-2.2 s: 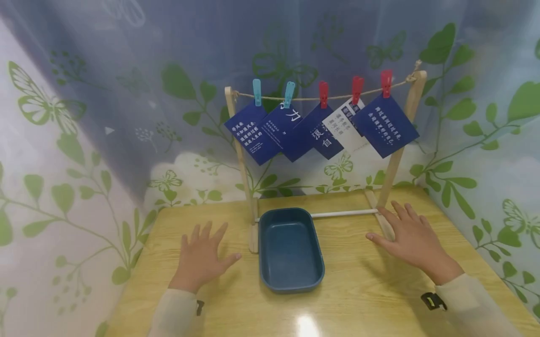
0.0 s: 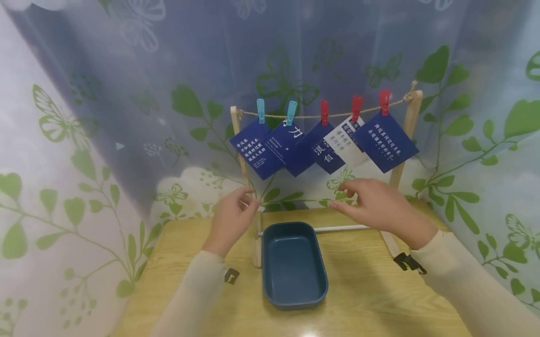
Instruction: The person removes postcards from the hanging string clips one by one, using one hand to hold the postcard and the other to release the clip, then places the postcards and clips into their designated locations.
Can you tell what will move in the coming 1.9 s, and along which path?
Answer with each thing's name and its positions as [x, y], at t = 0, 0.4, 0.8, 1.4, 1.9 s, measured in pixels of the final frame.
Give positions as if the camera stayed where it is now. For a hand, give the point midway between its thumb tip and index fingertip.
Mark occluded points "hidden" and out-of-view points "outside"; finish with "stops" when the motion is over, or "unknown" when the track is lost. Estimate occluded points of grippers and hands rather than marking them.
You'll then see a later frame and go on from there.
left hand: [260, 193] [261, 182] [261, 177] stops
right hand: [330, 198] [317, 181] [304, 165] [287, 141] [268, 109]

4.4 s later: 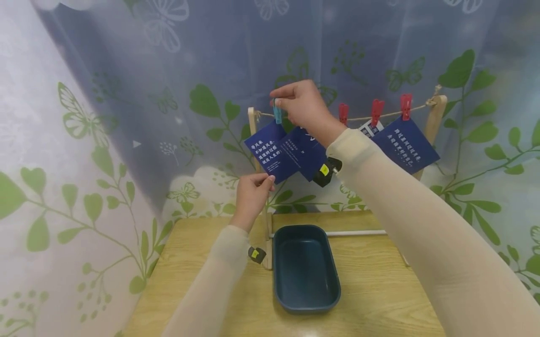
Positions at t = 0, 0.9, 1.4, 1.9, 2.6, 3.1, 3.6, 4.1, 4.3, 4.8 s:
blue postcard with small white text: [273, 154] [269, 156] [268, 158] [266, 163] [261, 174] [260, 181] [255, 192] [252, 202] [250, 206] [247, 217]
light blue clothespin: [278, 111] [278, 105] [278, 103] [279, 107] [286, 129] [291, 139] [299, 148] [300, 159] [299, 165] [297, 178]
left hand: [275, 178] [271, 183] [269, 185] [266, 192] [258, 202] [254, 206] [247, 215] [240, 226] [238, 229] [234, 238]
right hand: [273, 100] [275, 93] [276, 91] [277, 95] [282, 118] [288, 129] [295, 139] [295, 156] [296, 161] [295, 178]

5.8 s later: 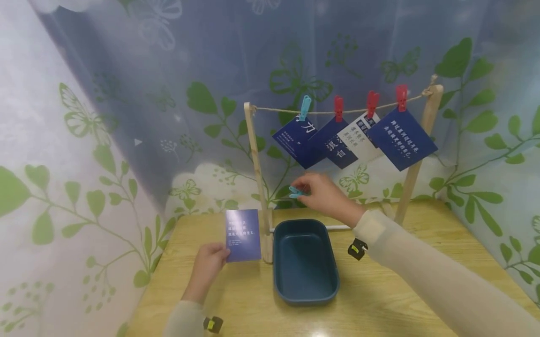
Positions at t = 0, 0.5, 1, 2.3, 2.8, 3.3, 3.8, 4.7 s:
blue postcard with small white text: [243, 235] [242, 245] [241, 252] [245, 262] stops
light blue clothespin: [295, 192] [296, 200] [295, 208] [295, 233] [293, 239] [294, 242] stops
left hand: [230, 250] [229, 258] [229, 264] [233, 267] [231, 276] stops
right hand: [294, 191] [294, 199] [293, 208] [300, 231] [297, 233] [298, 237] [298, 238] [297, 231]

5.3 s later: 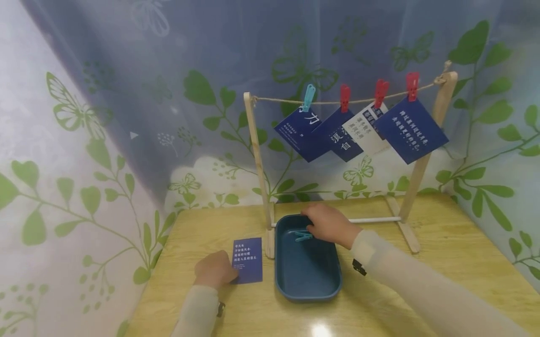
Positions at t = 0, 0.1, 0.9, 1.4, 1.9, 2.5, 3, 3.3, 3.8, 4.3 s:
left hand: [232, 269] [231, 269] [251, 232] [265, 221] [282, 203] [290, 177] [293, 161] [293, 152] [294, 144] [296, 143]
right hand: [302, 219] [303, 219] [307, 210] [312, 204] [317, 191] [320, 176] [317, 158] [317, 146] [314, 118] [313, 98]

